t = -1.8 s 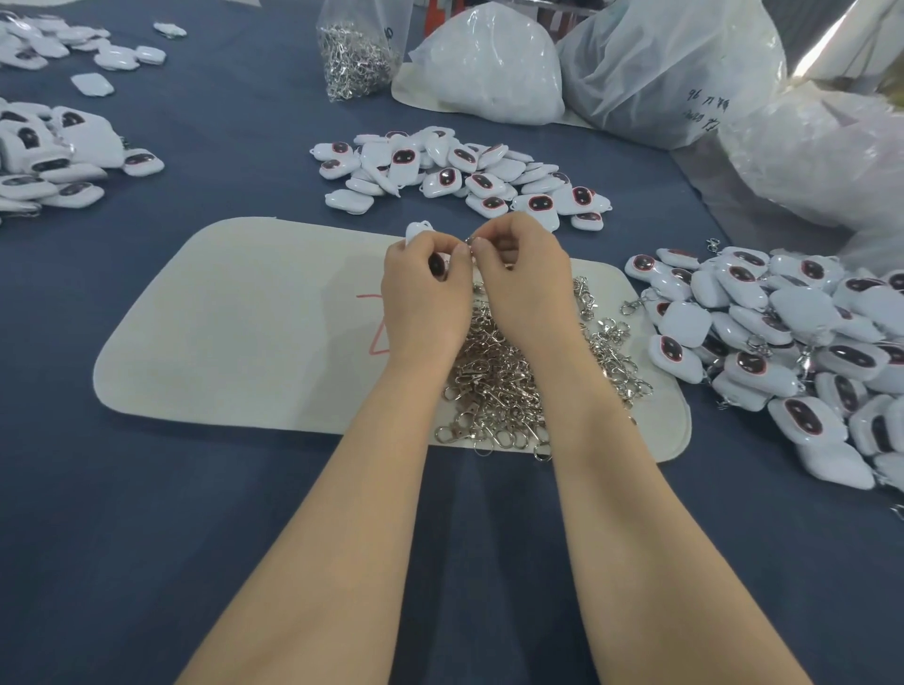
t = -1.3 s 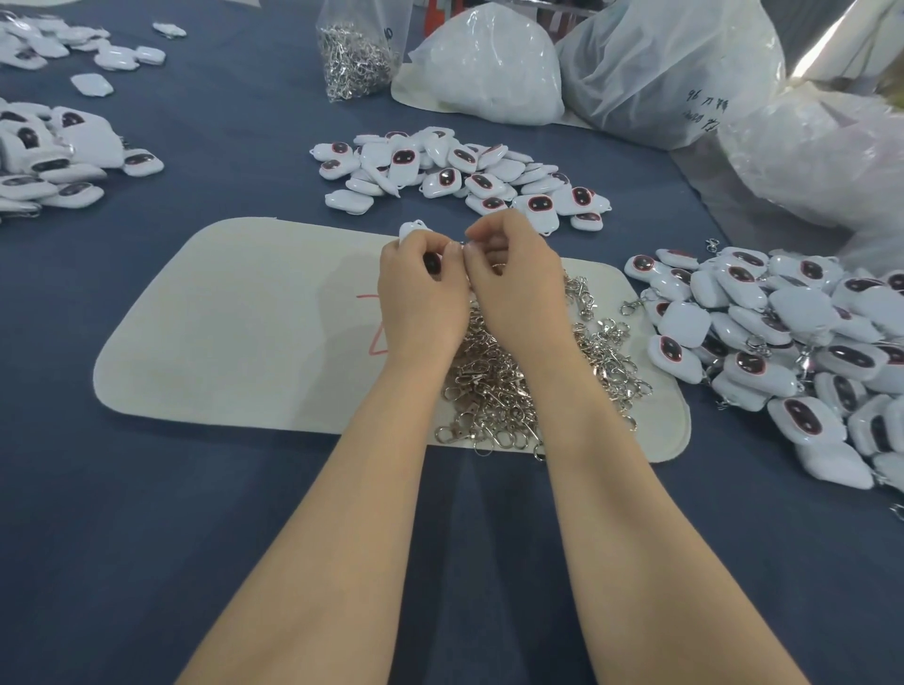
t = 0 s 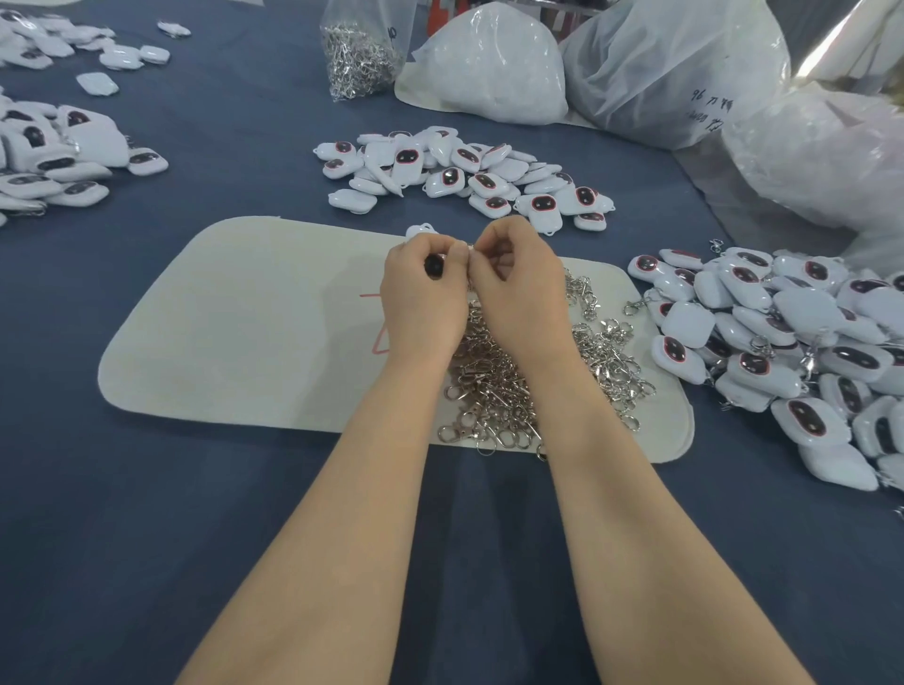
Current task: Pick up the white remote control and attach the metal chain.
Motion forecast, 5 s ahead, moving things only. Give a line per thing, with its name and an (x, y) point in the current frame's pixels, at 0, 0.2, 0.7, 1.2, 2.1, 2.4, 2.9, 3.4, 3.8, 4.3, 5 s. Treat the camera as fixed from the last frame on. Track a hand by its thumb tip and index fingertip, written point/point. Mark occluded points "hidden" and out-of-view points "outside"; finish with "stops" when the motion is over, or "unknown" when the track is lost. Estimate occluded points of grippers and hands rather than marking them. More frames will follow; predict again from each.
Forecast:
white remote control with dark red button panel: (427, 250) (446, 247) (461, 260) (453, 260) (452, 262) (439, 250) (434, 252) (439, 253) (429, 245) (449, 241) (441, 247)
small metal chain with clasp: (470, 250) (491, 254) (493, 254) (480, 258) (471, 243) (475, 255) (471, 253) (459, 254) (465, 255) (476, 257) (461, 246)
left hand: (454, 241)/(463, 246) (459, 240)/(439, 211) (472, 253)/(467, 232) (461, 251)/(453, 230) (452, 252)/(456, 253) (448, 243)/(436, 222) (440, 239)/(431, 226) (430, 243)/(437, 242) (434, 234)/(426, 214) (459, 230)/(456, 202) (434, 234)/(445, 241)
right hand: (473, 253)/(476, 247) (502, 252)/(503, 248) (503, 254)/(501, 250) (486, 261)/(483, 262) (475, 237)/(475, 239) (479, 246)/(482, 253) (470, 255)/(479, 261) (460, 259)/(462, 251) (467, 254)/(469, 259) (472, 257)/(477, 267) (464, 248)/(462, 239)

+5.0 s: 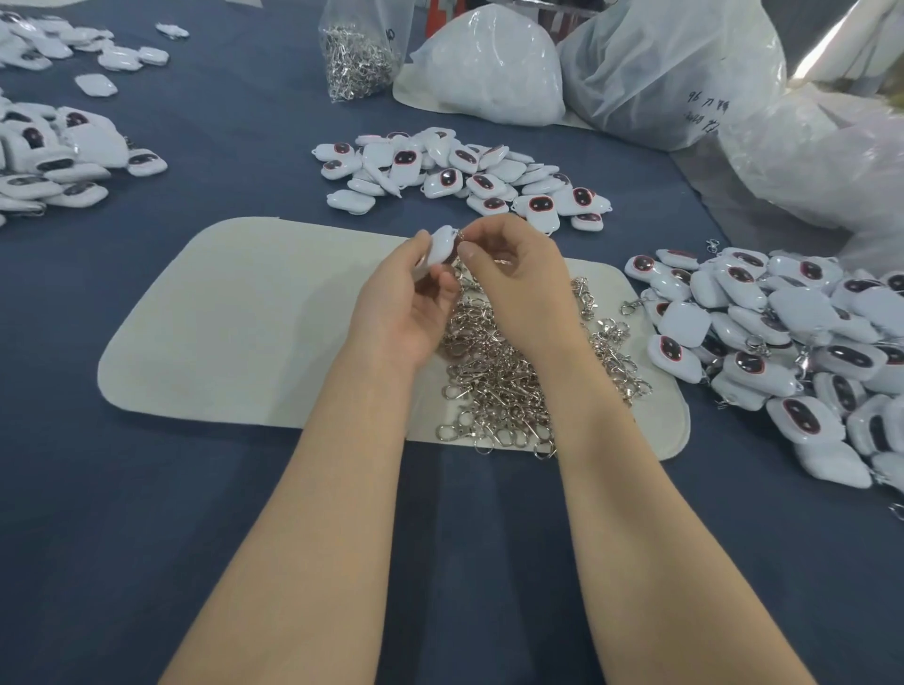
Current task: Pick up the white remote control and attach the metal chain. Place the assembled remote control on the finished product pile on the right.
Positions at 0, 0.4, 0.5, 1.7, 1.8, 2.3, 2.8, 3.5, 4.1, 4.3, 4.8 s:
white remote control with dark red button panel: (439, 247) (436, 235) (453, 236) (430, 234) (438, 231) (471, 245) (693, 304) stops
white remote control with dark red button panel: (537, 210) (537, 210) (537, 210) (537, 210) (537, 210) (537, 210) (537, 210) (533, 201) (507, 180) (462, 238) (414, 247)
small metal chain with clasp: (459, 246) (465, 255) (475, 255) (464, 249) (469, 249) (481, 279) hidden hidden hidden hidden hidden
left hand: (433, 234)/(444, 241) (442, 228)/(441, 202) (463, 230)/(469, 204) (430, 225)/(429, 208) (441, 222)/(441, 200) (455, 234)/(438, 198) (438, 244)/(437, 227) (438, 255)/(442, 233) (454, 238)/(435, 224) (471, 233)/(444, 216) (423, 247)/(406, 233)
right hand: (463, 248)/(460, 239) (470, 249)/(470, 255) (471, 252)/(472, 261) (474, 245)/(468, 247) (477, 246)/(472, 251) (475, 263)/(484, 272) (549, 235)/(551, 219) (511, 224)/(520, 209) (522, 198)/(512, 190) (487, 236)/(488, 219) (464, 297)/(482, 281)

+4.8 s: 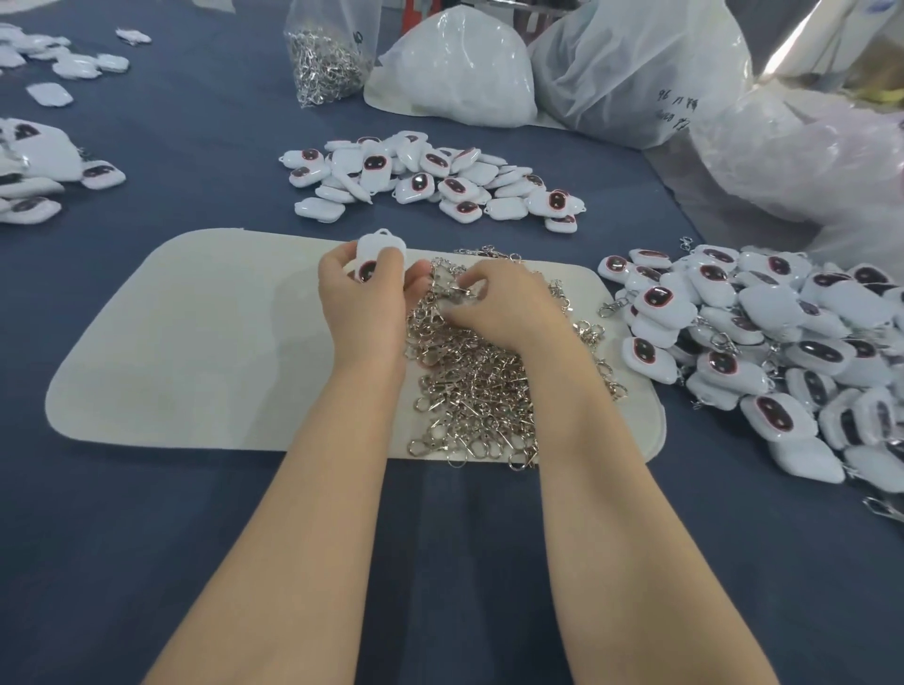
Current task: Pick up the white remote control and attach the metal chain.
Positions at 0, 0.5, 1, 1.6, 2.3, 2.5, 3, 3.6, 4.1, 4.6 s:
white remote control with dark red button panel: (379, 256) (405, 268) (406, 273) (401, 275) (407, 278) (396, 275) (402, 276) (400, 277) (397, 278) (404, 314)
small metal chain with clasp: (452, 292) (465, 266) (455, 262) (433, 260) (435, 263) (424, 259) (433, 258) (430, 257) (427, 261) (445, 262)
left hand: (391, 254)/(372, 240) (413, 255)/(409, 242) (449, 247)/(446, 251) (419, 254)/(424, 257) (418, 256)/(424, 256) (402, 254)/(409, 255) (418, 248)/(423, 253) (414, 252)/(416, 253) (407, 255)/(414, 257) (357, 225)/(392, 267)
right hand: (436, 304)/(455, 287) (475, 261)/(468, 257) (461, 247)/(457, 231) (440, 254)/(433, 247) (441, 258)/(435, 259) (427, 257)/(425, 257) (441, 256)/(433, 253) (439, 255)/(438, 246) (434, 266)/(433, 258) (454, 262)/(455, 256)

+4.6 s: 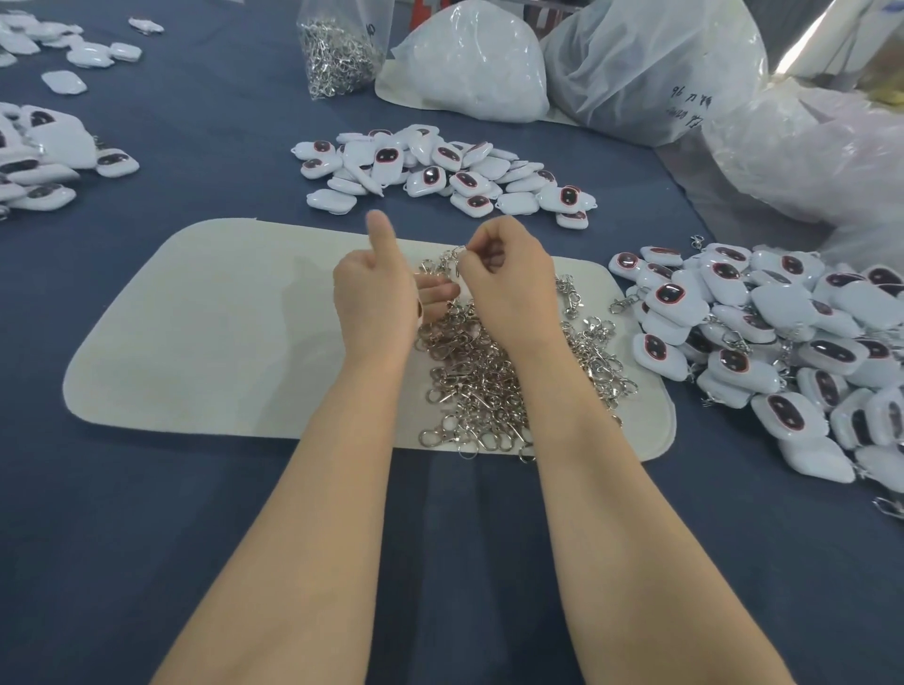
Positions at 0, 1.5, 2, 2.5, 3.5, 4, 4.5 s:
white remote control with dark red button panel: (417, 306) (430, 248) (437, 259) (430, 259) (429, 256) (428, 254) (417, 234)
small metal chain with clasp: (458, 256) (478, 245) (466, 252) (453, 260) (449, 231) (447, 235) (448, 253)
left hand: (371, 217)/(404, 259) (441, 237)/(426, 230) (448, 246)/(436, 237) (434, 246)/(425, 241) (431, 236)/(436, 246) (420, 237)/(429, 249) (435, 227)/(422, 224)
right hand: (466, 256)/(467, 250) (490, 243)/(490, 238) (476, 254)/(474, 245) (460, 259)/(454, 256) (450, 220)/(450, 227) (454, 229)/(449, 233) (444, 252)/(449, 260)

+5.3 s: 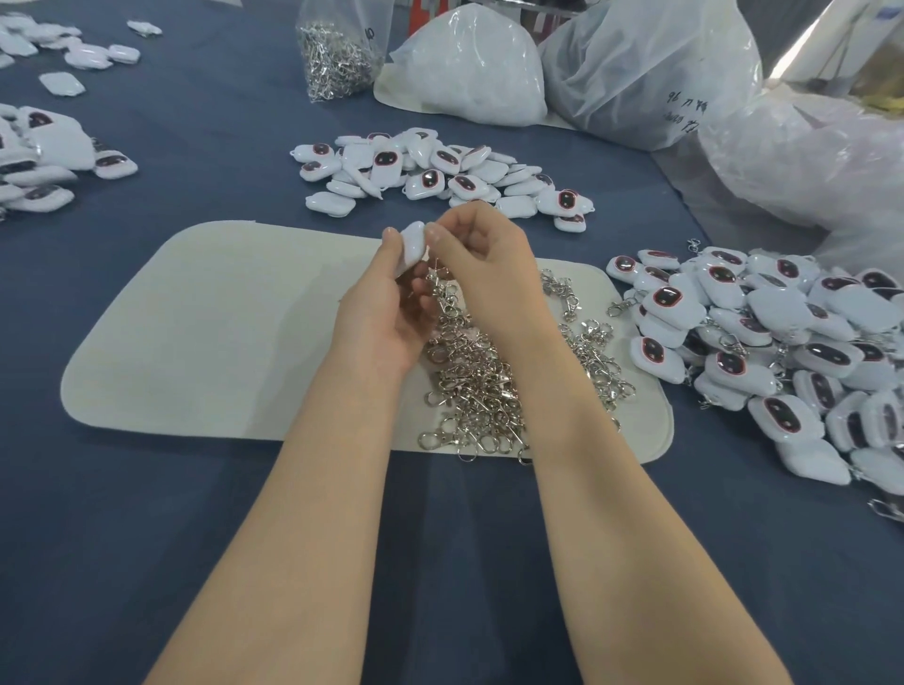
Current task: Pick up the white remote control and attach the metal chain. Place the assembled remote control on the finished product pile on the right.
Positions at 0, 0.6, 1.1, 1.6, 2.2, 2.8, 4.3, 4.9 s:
white remote control with dark red button panel: (411, 246) (431, 232) (419, 240) (424, 245) (413, 231) (746, 302) stops
white remote control with dark red button panel: (331, 205) (331, 205) (331, 205) (331, 205) (331, 205) (331, 205) (387, 181) (418, 234)
small metal chain with clasp: (431, 254) (453, 260) (444, 249) (441, 246) (442, 257) hidden hidden hidden
left hand: (401, 228)/(422, 250) (435, 225)/(438, 218) (404, 231)/(421, 242) (409, 239)/(423, 247) (415, 223)/(419, 206) (409, 239)/(416, 238) (343, 254)/(334, 230) (425, 235)/(424, 252)
right hand: (429, 234)/(434, 236) (454, 252)/(451, 264) (449, 248)/(446, 240) (445, 240)/(444, 241) (445, 240)/(439, 244) (615, 228)/(606, 232) (399, 197)/(391, 167) (458, 223)/(451, 239)

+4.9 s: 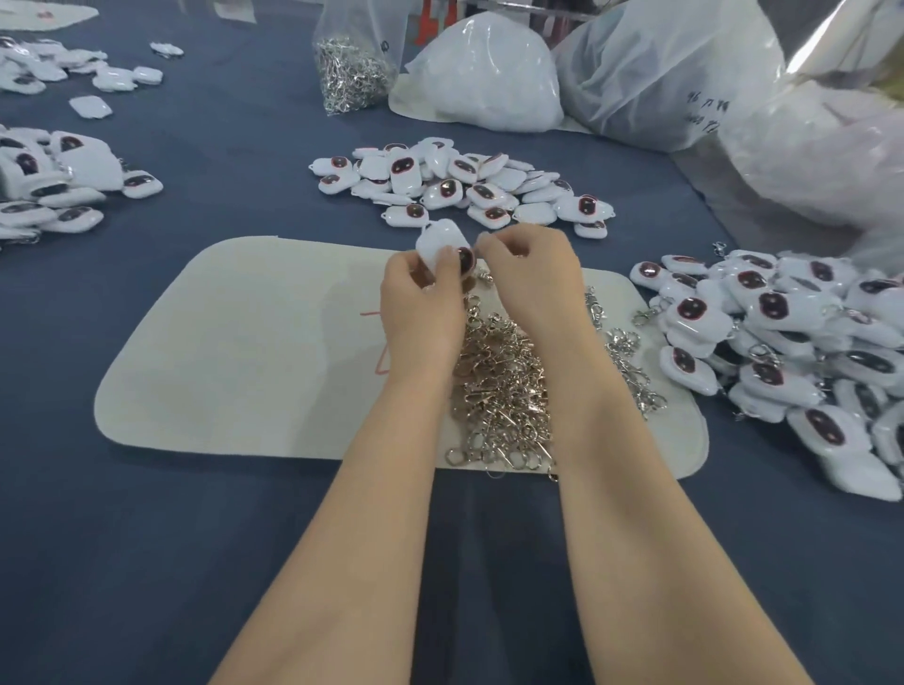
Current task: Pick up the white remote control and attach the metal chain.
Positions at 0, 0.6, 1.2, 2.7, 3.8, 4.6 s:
white remote control with dark red button panel: (445, 249) (410, 264) (431, 280) (420, 277) stops
small metal chain with clasp: hidden (473, 282) (468, 263) (461, 267) (457, 265) (453, 262)
left hand: (448, 248)/(446, 264) (410, 264)/(413, 263) (464, 264)/(469, 264) (450, 260)/(456, 263) (437, 258)/(446, 261) (433, 254)/(439, 258)
right hand: (480, 234)/(473, 251) (482, 273)/(483, 272) (480, 262)/(468, 254) (466, 257)/(464, 252) (464, 257)/(456, 249) (457, 262)/(461, 257)

